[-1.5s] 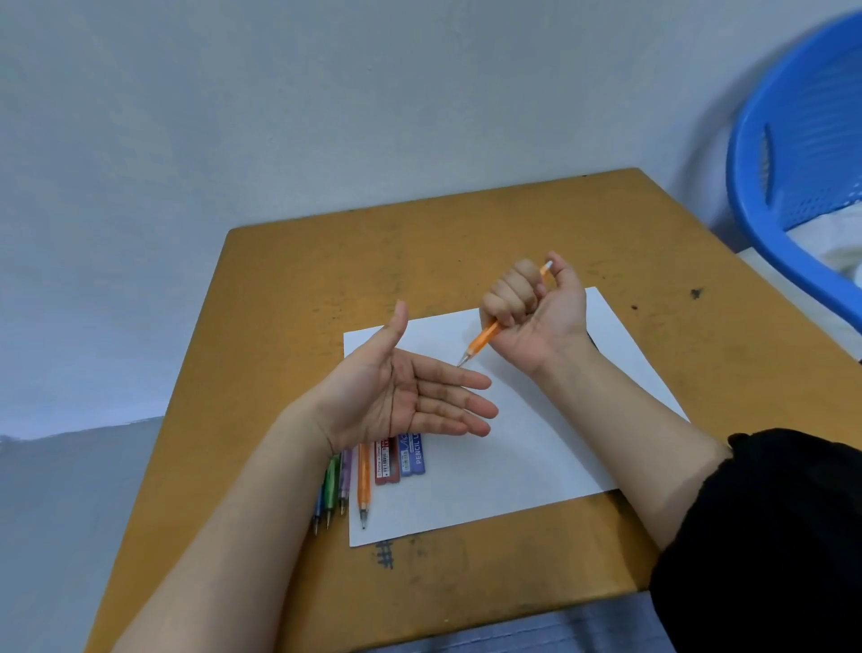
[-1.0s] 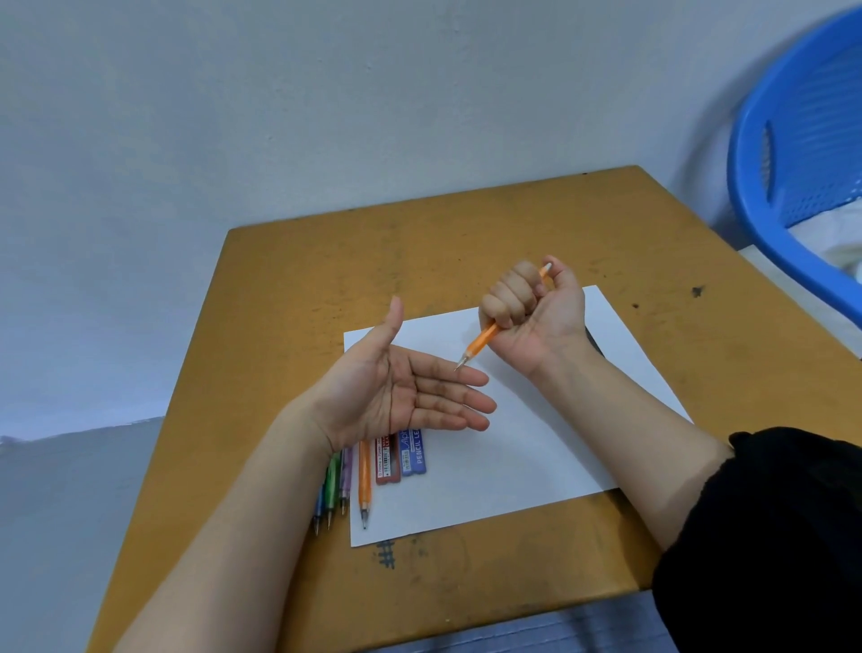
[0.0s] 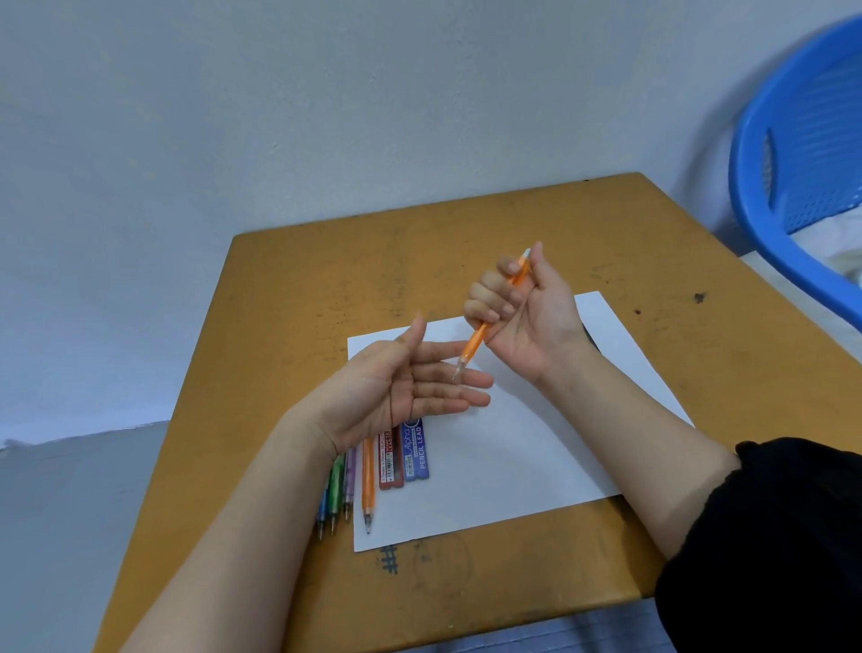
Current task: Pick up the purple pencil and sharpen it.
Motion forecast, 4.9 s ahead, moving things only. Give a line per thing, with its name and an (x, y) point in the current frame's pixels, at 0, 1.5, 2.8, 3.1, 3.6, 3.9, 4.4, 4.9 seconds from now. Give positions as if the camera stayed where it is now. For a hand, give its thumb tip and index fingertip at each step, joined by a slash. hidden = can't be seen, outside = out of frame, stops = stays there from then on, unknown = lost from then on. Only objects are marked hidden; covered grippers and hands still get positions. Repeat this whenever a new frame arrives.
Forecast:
orange mechanical pencil: (492, 314) (510, 400) (584, 440) stops
orange mechanical pencil: (368, 478) (368, 478) (368, 478) (368, 478) (344, 465) (355, 422) (382, 398) (367, 396)
left hand: (426, 318)/(475, 354) (306, 394)/(309, 364) (304, 408)/(298, 375) (303, 407)/(297, 373) (300, 406)/(297, 373) (292, 404)/(293, 375) (366, 423)/(348, 381) (342, 414)/(336, 385)
right hand: (529, 242)/(513, 277) (484, 352)/(482, 317) (391, 389)/(388, 343) (343, 454)/(366, 358) (333, 404)/(344, 361) (381, 341)/(390, 321) (439, 332)/(437, 326) (435, 340)/(433, 330)

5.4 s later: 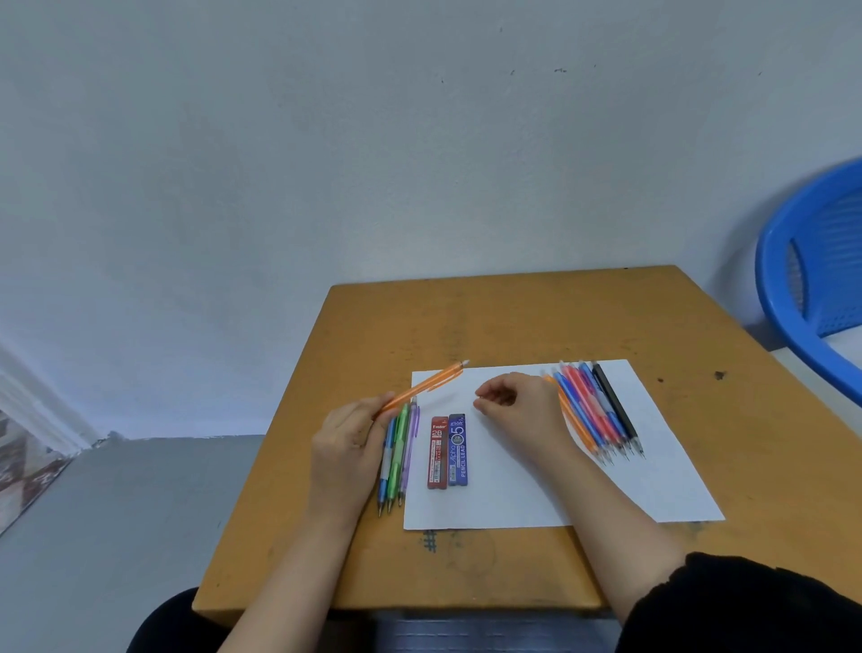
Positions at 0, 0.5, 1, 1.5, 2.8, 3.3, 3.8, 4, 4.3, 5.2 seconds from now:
orange mechanical pencil: (416, 389) (416, 391) (423, 399) (424, 399) (425, 387) (449, 386) (496, 408) (504, 434) (511, 449) (507, 453)
tiny pencil eraser: hidden hidden hidden (479, 380) (487, 416) stops
left hand: (396, 414)/(390, 396) (398, 413)/(391, 397) (398, 413)/(395, 399) (402, 416)/(398, 400) (408, 413)/(400, 399) (447, 410)/(436, 400) (399, 419)/(396, 398) (397, 423)/(373, 385) (423, 432)/(404, 391) (414, 430)/(408, 400)
right hand: (479, 398)/(478, 394) (480, 405)/(474, 388) (479, 377)/(475, 371) (482, 376)/(479, 377) (471, 383)/(471, 352) (473, 356)/(483, 322) (503, 376)/(504, 348) (507, 401)/(505, 376) (508, 409)/(505, 389) (508, 405)/(507, 390)

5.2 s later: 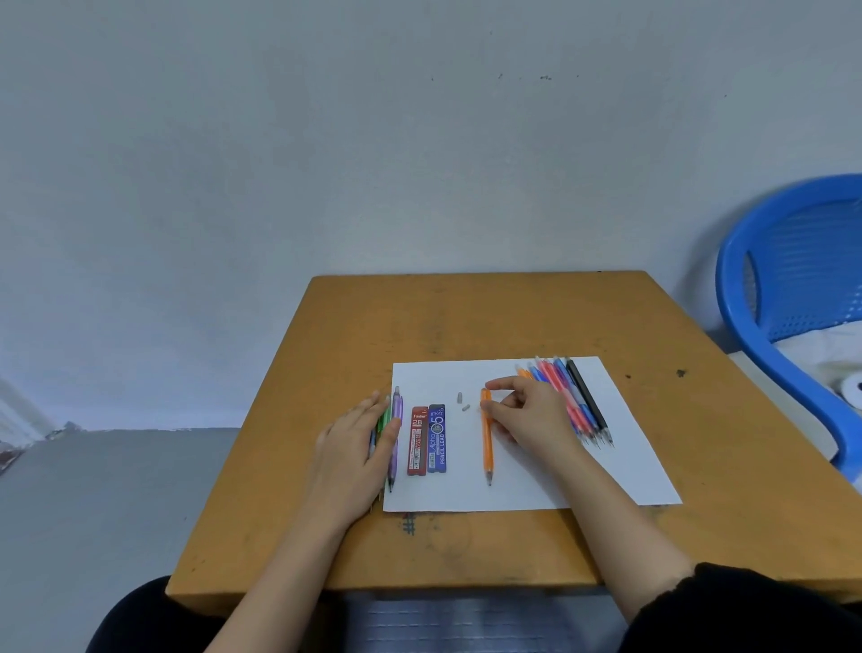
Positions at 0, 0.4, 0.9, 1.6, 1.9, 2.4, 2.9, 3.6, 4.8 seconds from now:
orange mechanical pencil: (488, 436) (504, 447) stops
blue pencil lead case: (436, 438) (436, 438) (436, 436) (445, 432) (445, 430) (454, 416) (479, 400) (504, 418) (504, 379)
left hand: (395, 418)/(390, 390) (395, 416)/(389, 390) (401, 423)/(405, 404) (399, 419)/(406, 411) (396, 418)/(407, 409) (430, 419)/(423, 395) (484, 401)/(480, 372) (518, 422)/(511, 399) (436, 384)/(474, 378)
right hand: (487, 396)/(486, 382) (475, 383)/(468, 370) (419, 454)/(422, 386) (432, 433)/(421, 374) (438, 412)/(425, 381) (473, 395)/(467, 378) (503, 394)/(499, 370) (545, 374)/(515, 390) (523, 384)/(492, 333)

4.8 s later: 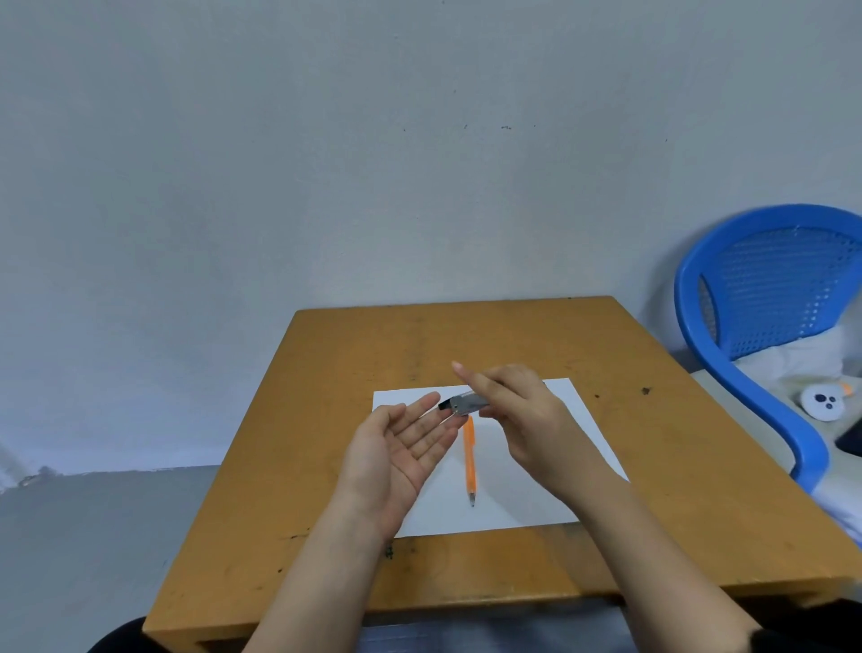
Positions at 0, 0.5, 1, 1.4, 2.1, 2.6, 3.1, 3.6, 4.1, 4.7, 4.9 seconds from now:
blue pencil lead case: (471, 401) (473, 404) (482, 396) (481, 397) (483, 398) (483, 398) (488, 389) (484, 395) (466, 406) (445, 423) (426, 460)
thin pencil lead: hidden hidden hidden hidden (449, 413) (448, 420) (402, 442) hidden hidden hidden hidden
left hand: (409, 408)/(445, 401) (410, 408)/(449, 412) (416, 410)/(452, 415) (417, 412)/(454, 415) (445, 420)/(445, 417) (436, 424)/(438, 427) (395, 452)/(393, 442) (383, 455)/(373, 446) (385, 457)/(374, 449) (383, 452)/(372, 448) (379, 452)/(368, 445)
right hand: (492, 406)/(458, 358) (491, 401)/(457, 370) (508, 392)/(465, 377) (512, 395)/(467, 389) (499, 398)/(463, 387) (497, 397)/(462, 388) (497, 388)/(473, 355) (480, 401)/(470, 357) (468, 414)/(452, 382) (452, 408)/(441, 384) (429, 435)/(419, 415)

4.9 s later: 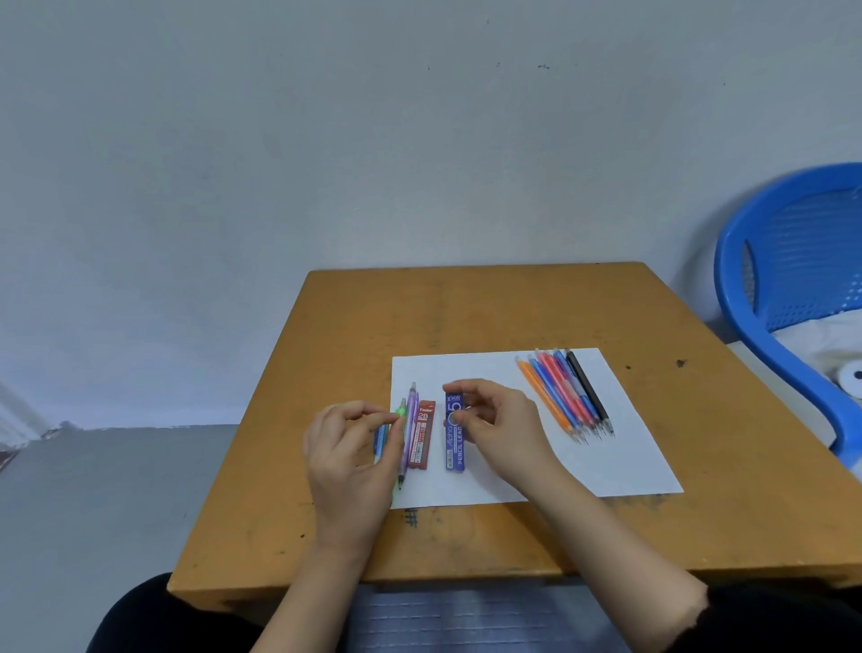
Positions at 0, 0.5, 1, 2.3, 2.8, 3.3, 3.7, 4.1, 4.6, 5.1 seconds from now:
orange mechanical pencil: (499, 431) (499, 431) (499, 431) (496, 399) (480, 406) (479, 422) (480, 415) (477, 420) (474, 424) (472, 427)
blue pencil lead case: (454, 431) (441, 441) stops
left hand: (404, 422)/(391, 413) (400, 419)/(386, 414) (400, 423)/(391, 414) (401, 422)/(391, 415) (401, 423)/(390, 414) (407, 424)/(401, 416) (410, 427)/(405, 417) (410, 426)/(405, 417) (414, 431)/(408, 419) (418, 431)/(412, 420)
right hand: (454, 405)/(444, 383) (432, 431)/(437, 393) (430, 424)/(437, 399) (494, 394)/(494, 360) (472, 405)/(467, 382) (469, 422)/(460, 401) (477, 415)/(468, 394) (473, 418)/(462, 399) (467, 422)/(459, 403) (465, 423)/(455, 406)

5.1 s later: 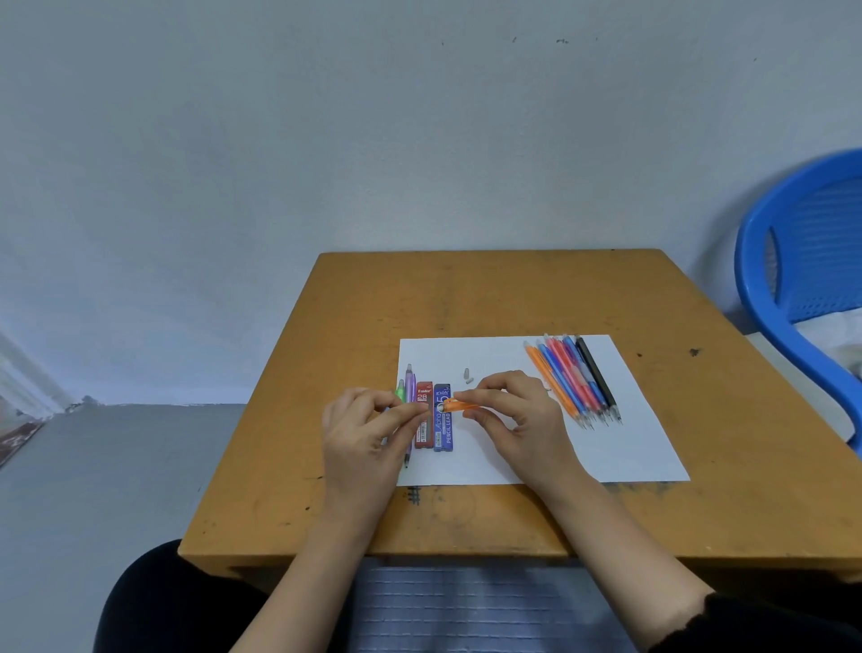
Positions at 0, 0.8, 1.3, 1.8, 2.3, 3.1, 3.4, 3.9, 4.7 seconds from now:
orange mechanical pencil: (475, 407) (482, 404) (500, 399) (509, 396) (454, 364) (422, 386) (416, 387) (426, 392) (427, 395)
left hand: (423, 410)/(417, 400) (440, 394)/(394, 349) (449, 374)/(442, 350) (472, 374)/(471, 360) (414, 329)/(422, 316) (434, 379)/(429, 361) (430, 381)/(424, 362) (440, 392)/(434, 376) (442, 387)/(438, 375)
right hand: (470, 404)/(461, 388) (465, 401)/(460, 378) (478, 392)/(475, 364) (483, 387)/(481, 359) (472, 394)/(470, 365) (471, 373)/(470, 360) (473, 369)/(477, 368) (474, 375)/(461, 377) (470, 375)/(464, 376)

